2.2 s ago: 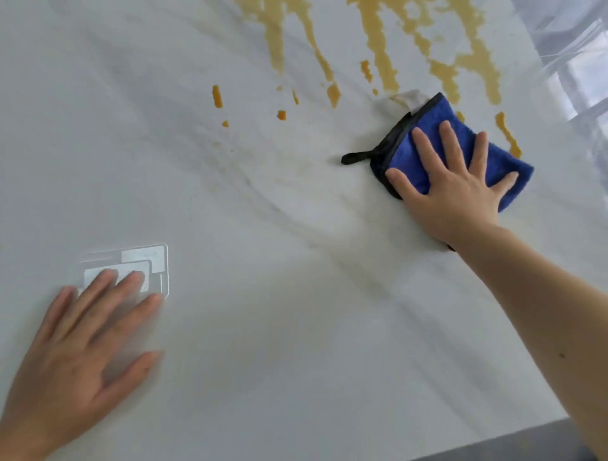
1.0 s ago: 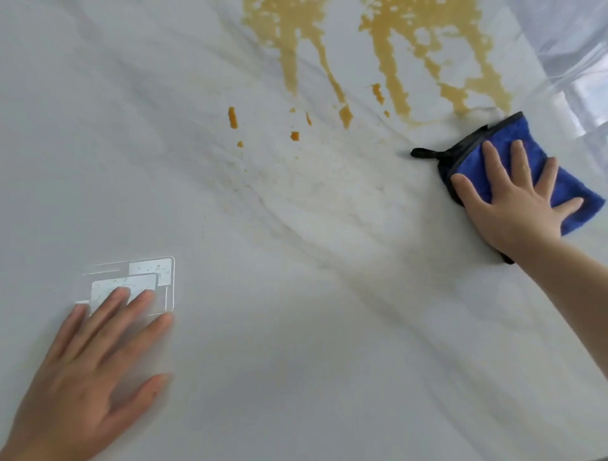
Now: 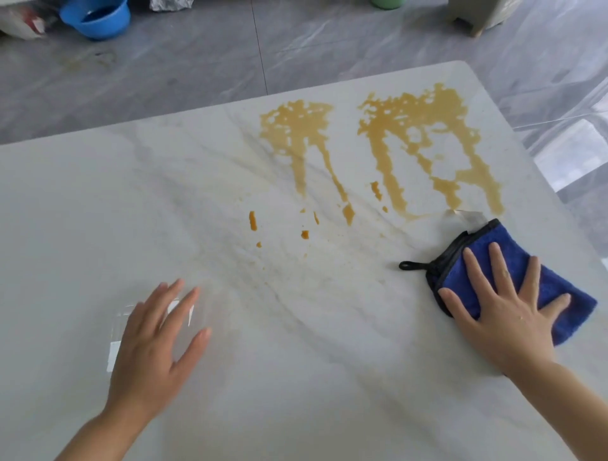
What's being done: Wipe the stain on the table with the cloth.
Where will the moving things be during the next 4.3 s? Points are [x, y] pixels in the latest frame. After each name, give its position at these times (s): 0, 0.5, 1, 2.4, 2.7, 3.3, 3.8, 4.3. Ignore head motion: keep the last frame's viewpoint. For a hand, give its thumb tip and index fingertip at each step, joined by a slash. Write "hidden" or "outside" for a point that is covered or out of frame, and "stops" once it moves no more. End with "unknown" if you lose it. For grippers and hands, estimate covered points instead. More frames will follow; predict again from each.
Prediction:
blue cloth with black trim: [503, 290] [478, 289] [320, 277] [293, 196] [356, 214] [414, 214] [480, 190] [502, 170]
left hand: [208, 325]/[197, 291] [225, 233]/[214, 209] [226, 234]/[217, 214] [227, 228]/[218, 216] [227, 224]/[217, 215] [228, 222]/[218, 215] [225, 229]/[216, 215] [225, 232]/[216, 214]
right hand: [446, 291]/[467, 251] [417, 300]/[432, 275] [268, 314]/[275, 270] [250, 216]/[254, 181] [299, 234]/[318, 200] [357, 227]/[375, 199] [427, 193]/[448, 169] [457, 169]/[477, 148]

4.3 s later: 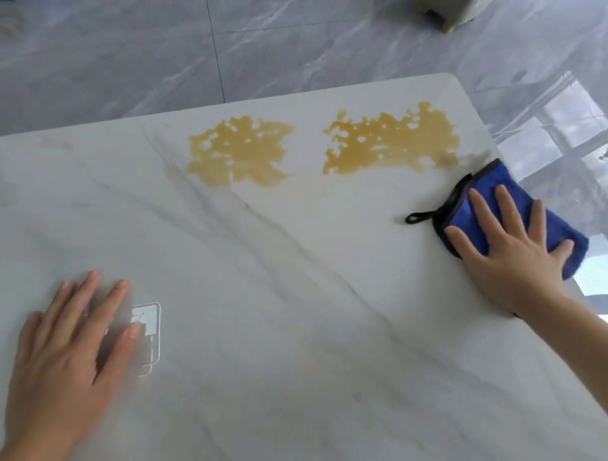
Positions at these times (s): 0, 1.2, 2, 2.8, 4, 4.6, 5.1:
blue cloth with black trim: [506, 231] [229, 189] [235, 158] [254, 185] [364, 187] [402, 162] [434, 144]
left hand: [130, 324]/[125, 284] [129, 314]/[128, 290] [129, 316]/[125, 284] [128, 313]/[127, 286] [131, 317]/[130, 292] [137, 317]/[140, 275] [130, 317]/[127, 290]
right hand: [452, 227]/[471, 192] [166, 219]/[169, 167] [168, 174]/[188, 130] [189, 211]/[205, 162] [307, 196]/[327, 153] [347, 164]/[363, 127] [388, 133]/[412, 106]

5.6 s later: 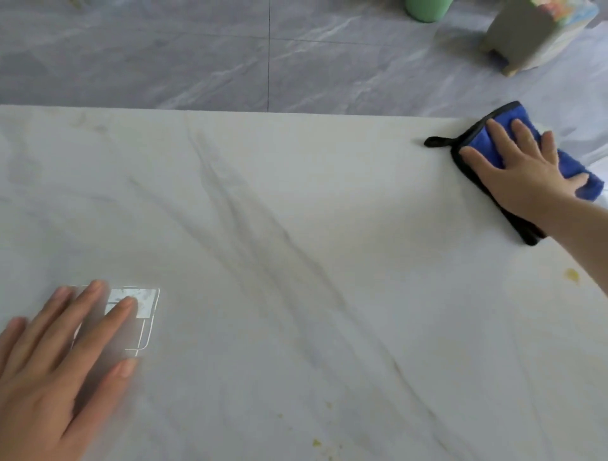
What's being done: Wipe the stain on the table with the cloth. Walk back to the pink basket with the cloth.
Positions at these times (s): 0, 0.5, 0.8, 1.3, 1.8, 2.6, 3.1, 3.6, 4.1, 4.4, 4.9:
blue cloth with black trim: [523, 171] [571, 281] [554, 345] [553, 364] [557, 359] outside hidden hidden hidden hidden hidden
left hand: [138, 353]/[146, 306] [134, 354]/[149, 303] [133, 351]/[145, 297] [134, 350]/[134, 309] [131, 351]/[133, 303] [114, 366]/[121, 304] outside unknown
right hand: [463, 149]/[487, 124] [505, 263]/[527, 218] [477, 348]/[494, 285] [475, 407]/[484, 361] [505, 389]/[499, 363] outside/[587, 448] unknown

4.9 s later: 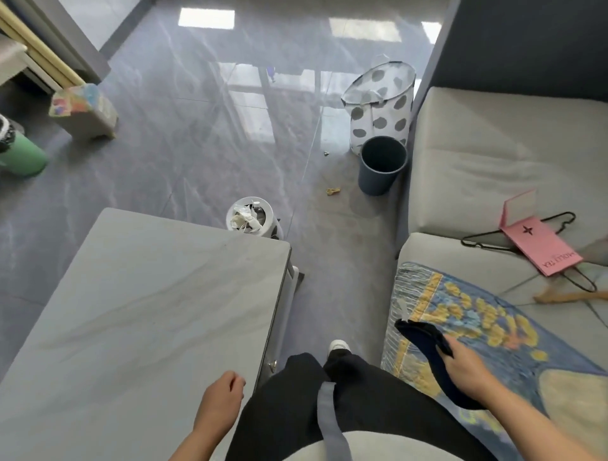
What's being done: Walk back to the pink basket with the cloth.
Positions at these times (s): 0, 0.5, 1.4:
blue cloth with black trim: [439, 359] [445, 342] [428, 164]
left hand: [237, 381]/[243, 394] [244, 319]/[247, 330] [265, 226]/[271, 230]
right hand: [436, 348]/[430, 343] [442, 332]/[436, 328] [428, 161]/[422, 162]

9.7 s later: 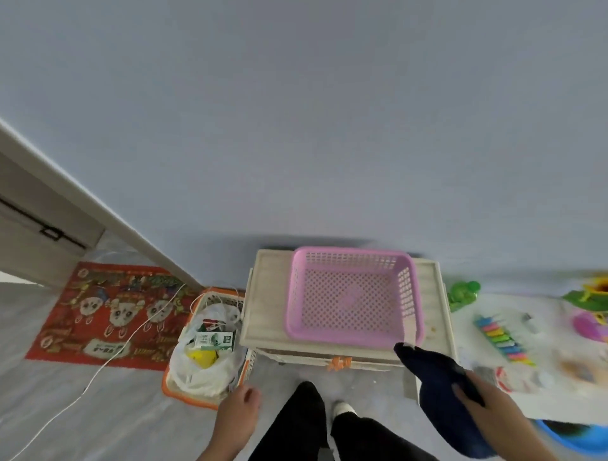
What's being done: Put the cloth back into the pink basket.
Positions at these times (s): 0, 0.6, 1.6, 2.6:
blue cloth with black trim: [447, 396] [387, 269] [343, 295] [343, 297]
left hand: [256, 389]/[261, 401] [290, 295]/[289, 287] stops
right hand: [454, 397]/[450, 383] [390, 273]/[382, 265] [346, 317]/[335, 305] [351, 326]/[338, 316]

